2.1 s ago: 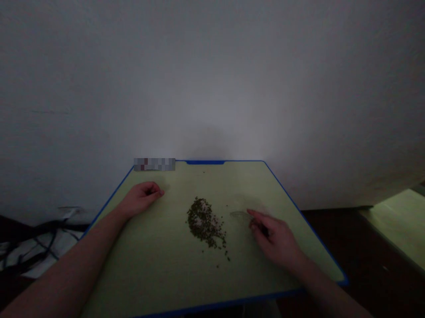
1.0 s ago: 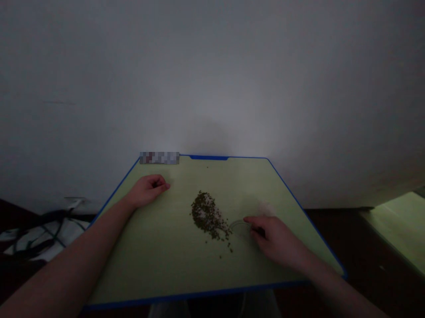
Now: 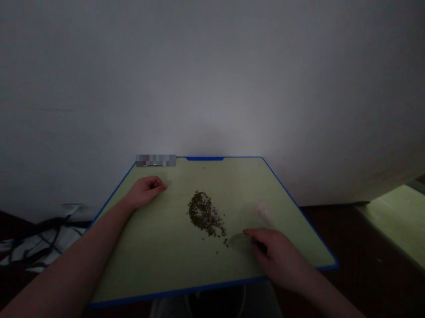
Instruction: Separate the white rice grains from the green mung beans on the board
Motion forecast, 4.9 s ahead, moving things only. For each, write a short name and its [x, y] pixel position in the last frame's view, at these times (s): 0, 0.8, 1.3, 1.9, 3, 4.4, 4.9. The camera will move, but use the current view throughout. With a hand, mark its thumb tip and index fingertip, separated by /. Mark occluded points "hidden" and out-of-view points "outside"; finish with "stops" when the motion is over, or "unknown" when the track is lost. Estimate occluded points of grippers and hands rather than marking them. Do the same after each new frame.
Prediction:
clear plastic protractor: [242, 240] [238, 234] [246, 231] [239, 231] [236, 232] [237, 229] [237, 229]
right hand: [256, 244]/[241, 234] [252, 241]/[238, 228] [256, 238]/[246, 226] [251, 235]/[238, 224] [249, 236]/[236, 225] stops

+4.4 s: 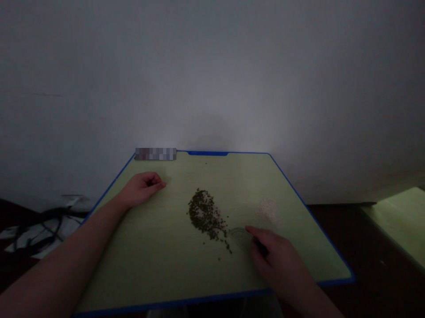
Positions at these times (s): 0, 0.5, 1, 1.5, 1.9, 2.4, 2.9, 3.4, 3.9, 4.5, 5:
clear plastic protractor: [242, 236] [243, 235] [245, 229] [262, 218] [237, 214] [247, 229] [243, 230] [244, 225] [243, 234] stops
right hand: [255, 244]/[244, 228] [254, 246]/[243, 228] [257, 240]/[248, 224] [269, 225]/[264, 212] [249, 218]/[237, 206] [261, 235]/[249, 222] [257, 237]/[244, 223] [257, 229]/[245, 217] [257, 238]/[242, 225] [258, 244]/[242, 229] [258, 244]/[244, 228]

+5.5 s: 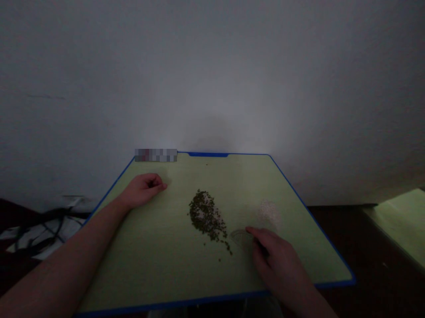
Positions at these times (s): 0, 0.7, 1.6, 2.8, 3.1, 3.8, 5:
clear plastic protractor: [244, 238] [246, 230] [249, 226] [244, 219] [239, 226] [238, 228] [245, 224]
right hand: [256, 245]/[244, 230] [257, 238]/[247, 223] [259, 234]/[250, 220] [257, 224]/[245, 211] [253, 230]/[239, 218] [252, 234]/[238, 221] [256, 232]/[246, 219]

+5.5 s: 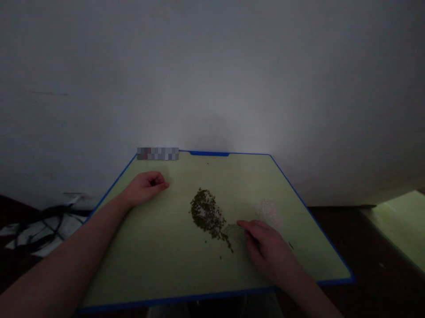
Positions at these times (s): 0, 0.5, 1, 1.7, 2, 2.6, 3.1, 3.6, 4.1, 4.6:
clear plastic protractor: [236, 232] [239, 224] [233, 230] [239, 228] [227, 237] [230, 270] [225, 276] [157, 267] [204, 282] [219, 290]
small bunch of mung beans: hidden [225, 243] [225, 243] [225, 243] [224, 247] [221, 279] [214, 287] [210, 283] [213, 292] hidden
right hand: [250, 239]/[236, 225] [251, 226]/[240, 216] [248, 233]/[234, 222] [251, 232]/[240, 220] [241, 239]/[225, 225] [247, 270]/[231, 253] [243, 274]/[224, 261] [169, 245]/[151, 255] [217, 267]/[195, 268] [239, 282]/[217, 272]

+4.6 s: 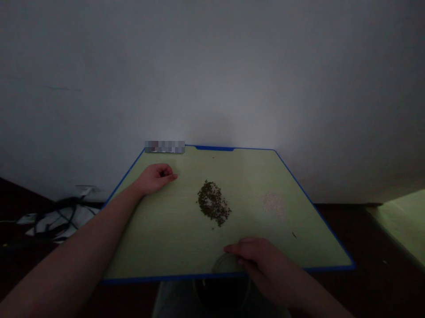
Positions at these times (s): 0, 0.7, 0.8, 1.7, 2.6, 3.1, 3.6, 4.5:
clear plastic protractor: [227, 266] [237, 225] [234, 223] [238, 219] [228, 221] [233, 230] [230, 228] [228, 225]
small bunch of mung beans: hidden hidden hidden [219, 221] [218, 229] [216, 235] stops
right hand: [245, 260]/[225, 252] [249, 229]/[237, 218] [247, 227]/[235, 216] [249, 222]/[239, 213] [240, 223]/[226, 213] [245, 229]/[234, 221] [243, 231]/[232, 220] [240, 227]/[229, 217]

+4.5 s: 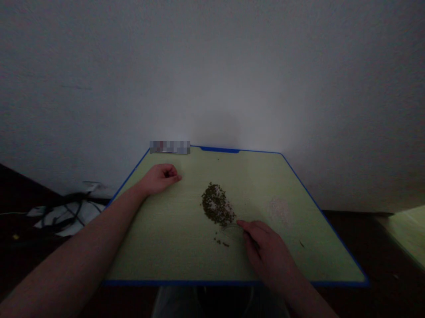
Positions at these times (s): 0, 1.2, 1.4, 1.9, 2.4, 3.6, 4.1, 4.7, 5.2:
clear plastic protractor: [234, 232] [233, 267] [233, 271] [263, 235] [254, 222] [263, 214] [258, 210] [254, 214] [249, 216]
right hand: [247, 235]/[235, 223] [251, 264]/[235, 253] [251, 267]/[235, 256] [274, 249]/[270, 245] [261, 230]/[254, 225] [269, 224]/[264, 220] [266, 218]/[260, 214] [261, 222]/[254, 217] [258, 226]/[250, 223]

